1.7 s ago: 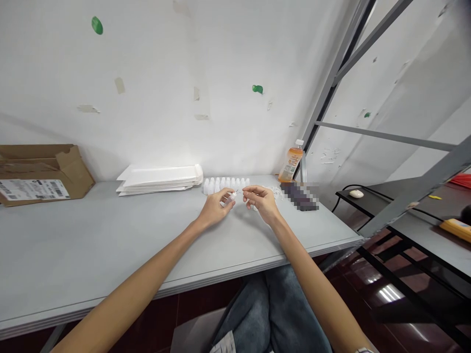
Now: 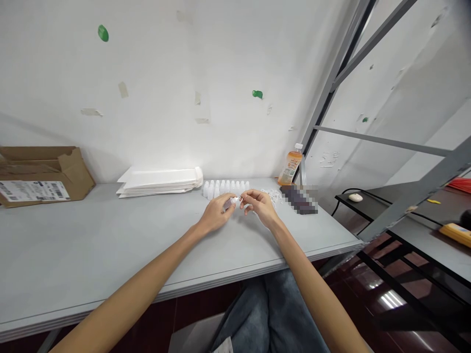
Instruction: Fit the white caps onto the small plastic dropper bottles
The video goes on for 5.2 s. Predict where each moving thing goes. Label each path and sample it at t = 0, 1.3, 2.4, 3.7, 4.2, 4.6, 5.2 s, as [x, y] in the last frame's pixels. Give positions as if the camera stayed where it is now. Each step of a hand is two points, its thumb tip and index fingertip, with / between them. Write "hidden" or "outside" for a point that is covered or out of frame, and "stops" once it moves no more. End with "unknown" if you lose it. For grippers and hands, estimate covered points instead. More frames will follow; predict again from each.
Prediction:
small plastic dropper bottle: [230, 202] [228, 203] [230, 202] [229, 206] [228, 201] [212, 188] [181, 180]
white bottle cap: [237, 200] [234, 201] [236, 199] [235, 204] [232, 198] [217, 184] [185, 175]
left hand: [234, 204]/[237, 199] [232, 204]/[237, 200] [234, 203]/[239, 200] [230, 206]/[236, 206] [231, 202]/[236, 198] [219, 188]/[221, 183] [189, 179]/[186, 177]

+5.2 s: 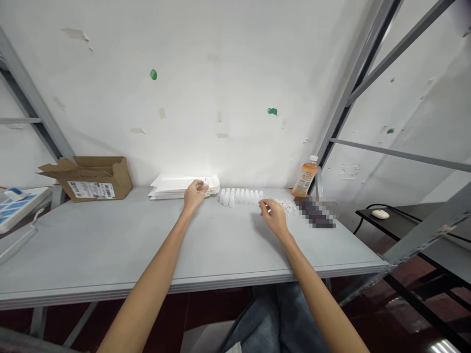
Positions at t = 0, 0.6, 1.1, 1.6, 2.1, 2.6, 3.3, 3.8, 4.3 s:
small plastic dropper bottle: [202, 186] [183, 199] [181, 203] stops
white bottle cap: [205, 182] [184, 195] [180, 198] stops
small plastic dropper bottle: hidden hidden hidden hidden [220, 205] [231, 207] [229, 212] stops
left hand: [208, 186]/[205, 184] [189, 199]/[186, 198] [185, 204]/[185, 200] [213, 187]/[216, 182] [222, 204]/[226, 202] [231, 210]/[233, 206] [230, 213]/[234, 209] stops
right hand: [262, 203]/[259, 207] [260, 204]/[257, 208] [258, 205]/[256, 210] [239, 198]/[236, 195] [236, 201]/[234, 199] [238, 200]/[236, 203] [285, 206]/[285, 207] [289, 199]/[288, 202] [294, 194]/[293, 198]

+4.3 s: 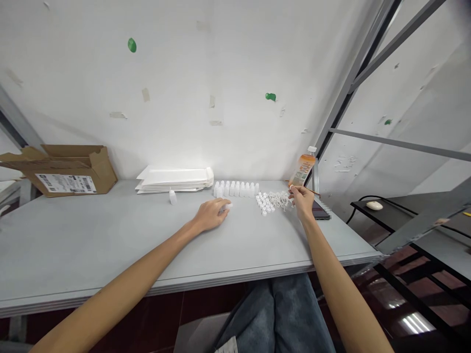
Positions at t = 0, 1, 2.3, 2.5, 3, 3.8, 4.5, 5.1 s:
white nozzle insert with thin tube: [291, 189] [247, 188] [232, 202] [232, 202] [233, 202] [232, 206] stops
right hand: [292, 186]/[289, 190] [245, 185]/[249, 189] [234, 205]/[231, 205] [231, 208]/[228, 205] [234, 204]/[230, 202] [234, 206]/[232, 209] stops

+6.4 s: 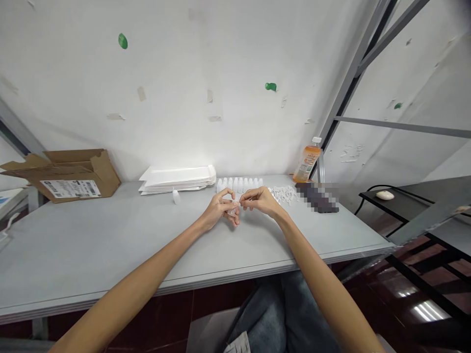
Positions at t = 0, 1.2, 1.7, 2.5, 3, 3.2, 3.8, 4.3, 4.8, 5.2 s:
left hand: [241, 205]/[235, 199] [238, 202]/[240, 193] [237, 203]/[238, 193] [236, 205]/[240, 203] [233, 203]/[238, 205] [233, 203]/[235, 207] [231, 198]/[231, 205] [230, 197]/[231, 204] [232, 197]/[233, 204] [236, 200]/[236, 205]
right hand: [243, 204]/[240, 205] [239, 200]/[239, 202] [239, 201]/[237, 204] [236, 204]/[234, 207] [236, 207]/[235, 210] [237, 205]/[235, 210] [233, 200]/[232, 199] [233, 201]/[232, 201] [235, 200]/[235, 200] [236, 198]/[237, 200]

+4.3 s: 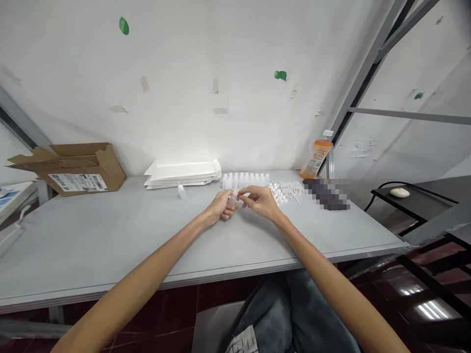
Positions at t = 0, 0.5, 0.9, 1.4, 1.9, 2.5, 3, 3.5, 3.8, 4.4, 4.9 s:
small plastic dropper bottle: [232, 201] [235, 200] [237, 200] [237, 199] [234, 196] [234, 199] [234, 204] stops
white nozzle insert with thin tube: [238, 195] [240, 192] [241, 191] [241, 191] [239, 186] [243, 194] [239, 203] [241, 208] [242, 206] [242, 209] [240, 204]
left hand: [236, 192]/[237, 200] [238, 192]/[239, 199] [243, 195]/[242, 201] [244, 194]/[243, 200] [238, 190]/[240, 193] [241, 186]/[239, 202] [237, 196]/[231, 209] unknown
right hand: [239, 197]/[238, 197] [241, 196]/[241, 195] [242, 193]/[244, 195] [241, 193]/[243, 197] [245, 187]/[245, 190] [241, 197]/[237, 192] [240, 206]/[238, 205] [243, 213]/[242, 212] [243, 211]/[242, 211] [241, 214]/[244, 211] [239, 207]/[241, 206]

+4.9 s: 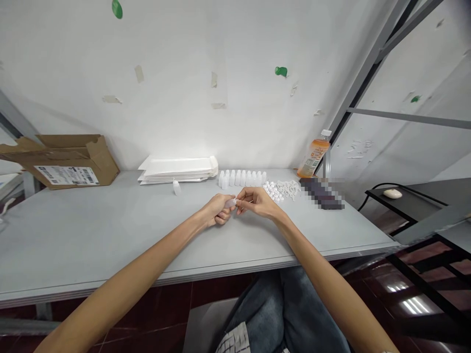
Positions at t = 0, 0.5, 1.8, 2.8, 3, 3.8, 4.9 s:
small plastic dropper bottle: [230, 204] [229, 192] [230, 193] [230, 195] stops
white nozzle insert with thin tube: [236, 201] [241, 191] [241, 193] [241, 195] [242, 193] stops
left hand: [236, 195]/[231, 206] [238, 187]/[238, 193] [240, 190]/[237, 197] [240, 193]/[239, 197] stops
right hand: [235, 204]/[237, 203] [243, 192]/[244, 196] [242, 197]/[244, 200] [242, 201]/[244, 202] [243, 198]/[244, 200] [244, 200]/[247, 200] [246, 193]/[247, 197]

